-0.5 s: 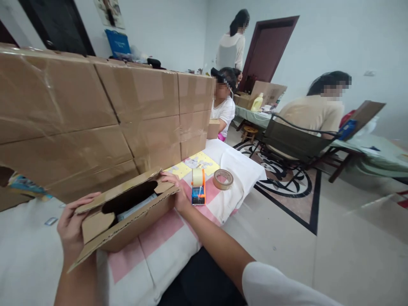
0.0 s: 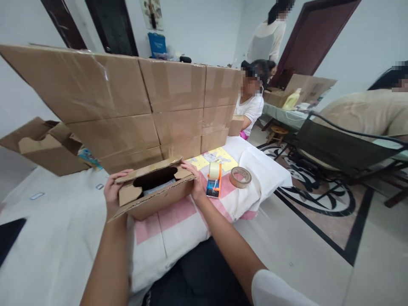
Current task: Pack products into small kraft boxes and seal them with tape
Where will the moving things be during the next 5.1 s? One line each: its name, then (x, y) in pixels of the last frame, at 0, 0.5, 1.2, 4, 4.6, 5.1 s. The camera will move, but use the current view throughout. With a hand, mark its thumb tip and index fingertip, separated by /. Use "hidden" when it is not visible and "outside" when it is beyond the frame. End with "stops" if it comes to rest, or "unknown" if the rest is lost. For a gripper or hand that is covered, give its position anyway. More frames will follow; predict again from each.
small kraft box: (155, 191) (157, 190) (154, 186) (152, 184) (155, 187) (156, 191)
left hand: (123, 181)/(124, 178) (122, 180)/(124, 178) (113, 187)/(101, 184) (91, 178)/(81, 173) (99, 177)/(92, 181) (101, 162)/(109, 165)
right hand: (197, 175)/(179, 165) (193, 175)/(180, 166) (186, 171)/(183, 161) stops

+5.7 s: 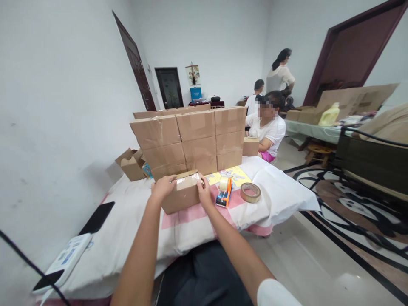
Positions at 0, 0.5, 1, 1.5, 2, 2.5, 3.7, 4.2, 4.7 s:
orange and blue tape dispenser: (224, 192) (224, 192) (226, 190) (218, 194) (211, 208) (210, 207) (219, 204) (219, 206) (221, 208)
left hand: (175, 181)/(176, 177) (187, 185)/(180, 180) (187, 186)/(182, 181) (190, 185)/(192, 181) (209, 203)/(203, 179) (207, 201)/(203, 189) (213, 223)/(214, 228) (214, 224)/(214, 230) (216, 229)/(216, 235)
right hand: (199, 181)/(198, 175) (199, 182)/(199, 176) (222, 179)/(229, 175) (218, 184)/(218, 182) (212, 191)/(207, 190) (216, 188)/(210, 189) (228, 187)/(223, 194) (230, 189)/(226, 198) (233, 189)/(227, 195)

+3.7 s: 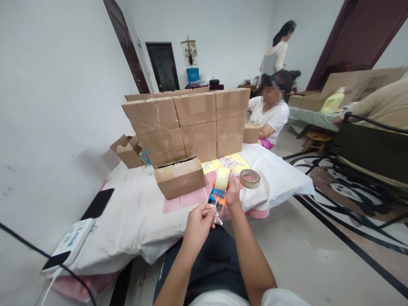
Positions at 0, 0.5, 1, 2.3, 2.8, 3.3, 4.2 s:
orange and blue tape dispenser: (219, 190) (220, 191) (222, 193) (223, 197) stops

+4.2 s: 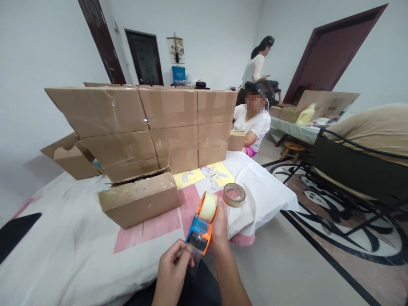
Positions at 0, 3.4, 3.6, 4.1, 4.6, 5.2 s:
orange and blue tape dispenser: (203, 224) hidden hidden hidden (211, 220) (203, 187)
left hand: (191, 247)/(189, 260) (197, 255)/(195, 262) (198, 255)/(195, 261) (194, 252)/(195, 263) (158, 245)/(160, 246) (147, 242)/(147, 231)

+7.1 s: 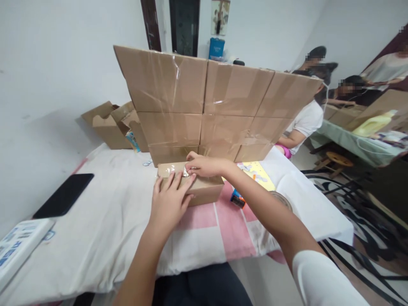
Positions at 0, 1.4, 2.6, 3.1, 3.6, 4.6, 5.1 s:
small kraft box: (191, 184) (190, 184) (243, 170) (299, 163) (285, 154) stops
small kraft box: (108, 126) (108, 126) (108, 126) (108, 126) (108, 126) (106, 114) (48, 147)
blue and white product pouch: (133, 141) (133, 141) (133, 141) (133, 141) (133, 141) (135, 131) (126, 168)
right hand: (191, 171)/(193, 177) (191, 177)/(195, 162) (268, 214)/(286, 178) (302, 170)/(318, 166) (280, 152)/(301, 139) (127, 138)/(126, 136) (134, 174)/(137, 176)

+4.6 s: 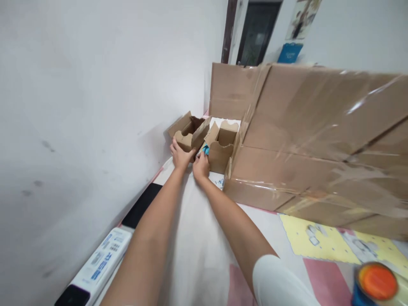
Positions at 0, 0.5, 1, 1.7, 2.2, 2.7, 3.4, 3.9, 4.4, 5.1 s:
small kraft box: (188, 133) (153, 181) outside outside outside outside outside hidden outside outside
blue and white product pouch: (206, 151) (205, 208) outside outside outside outside hidden hidden hidden hidden
left hand: (195, 150)/(174, 138) (176, 202)/(129, 200) outside/(147, 294) outside/(228, 275) outside outside outside outside outside/(287, 300) outside
right hand: (199, 158)/(197, 155) (213, 221)/(216, 226) outside outside unknown

